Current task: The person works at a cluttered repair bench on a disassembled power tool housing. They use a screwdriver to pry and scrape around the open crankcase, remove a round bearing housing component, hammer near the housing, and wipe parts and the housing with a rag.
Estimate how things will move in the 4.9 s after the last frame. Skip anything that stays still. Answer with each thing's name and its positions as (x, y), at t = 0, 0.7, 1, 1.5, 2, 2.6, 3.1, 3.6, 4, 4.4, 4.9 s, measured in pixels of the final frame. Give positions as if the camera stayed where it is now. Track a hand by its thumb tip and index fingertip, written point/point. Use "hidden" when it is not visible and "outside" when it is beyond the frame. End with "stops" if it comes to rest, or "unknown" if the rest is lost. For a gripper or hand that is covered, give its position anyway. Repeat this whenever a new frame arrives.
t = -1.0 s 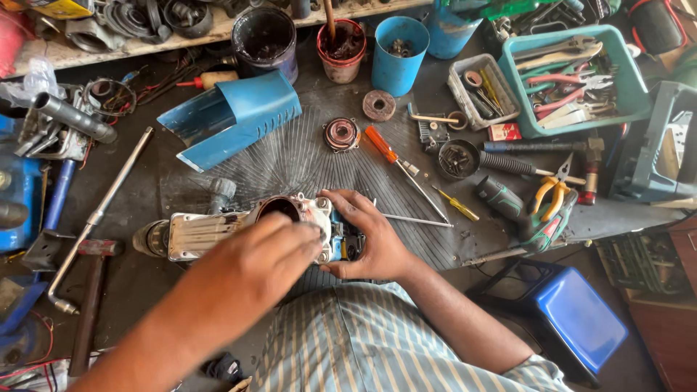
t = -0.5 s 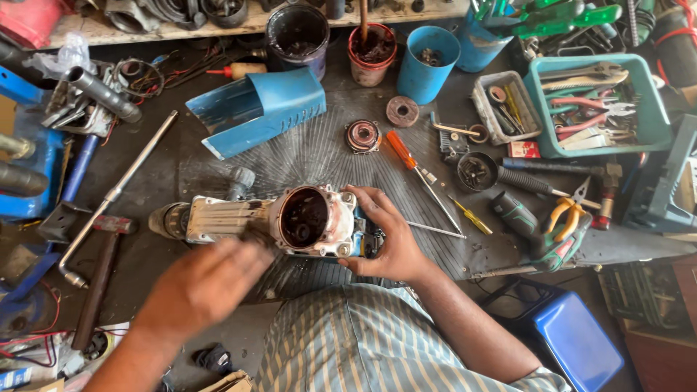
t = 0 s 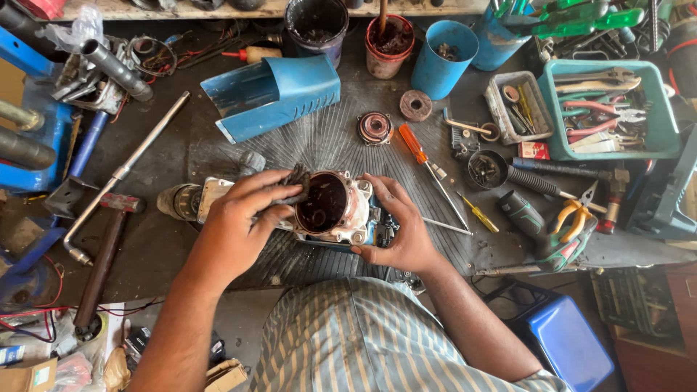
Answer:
dark greasy rag: (294, 183) (279, 193) (257, 199) (230, 188) (244, 184) (260, 222) (295, 192) (310, 232) (311, 234) (289, 209) (293, 241)
left hand: (290, 210)/(295, 185) (267, 190)/(285, 173) (276, 203)/(288, 180) (236, 192)/(239, 178) (241, 193)/(249, 184) (280, 247)/(292, 240) (295, 220)/(306, 198) (310, 243)/(313, 231) (314, 251)/(311, 244) (273, 227)/(290, 213) (296, 245)/(292, 234)

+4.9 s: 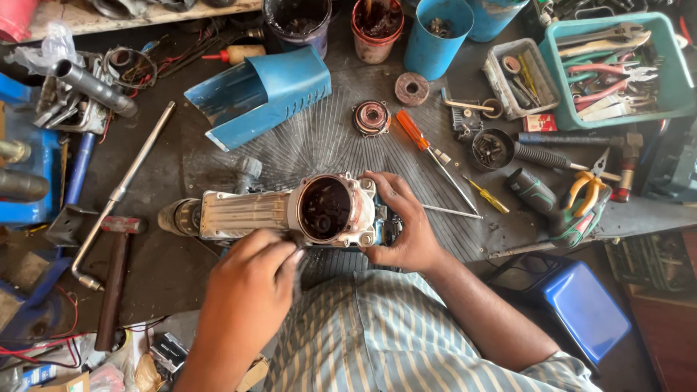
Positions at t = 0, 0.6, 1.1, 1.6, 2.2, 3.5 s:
dark greasy rag: (295, 248) (292, 206) (294, 270) (283, 278) (276, 285) (244, 344)
left hand: (299, 252)/(294, 241) (298, 222)/(287, 204) (285, 271)/(284, 254) (253, 259)/(273, 258) (255, 287)/(265, 287) (240, 358)/(231, 343)
right hand: (366, 250)/(368, 174) (364, 254)/(367, 177) (371, 264)/(370, 182) (373, 139)/(377, 129) (374, 132)/(373, 128) outside/(247, 381)

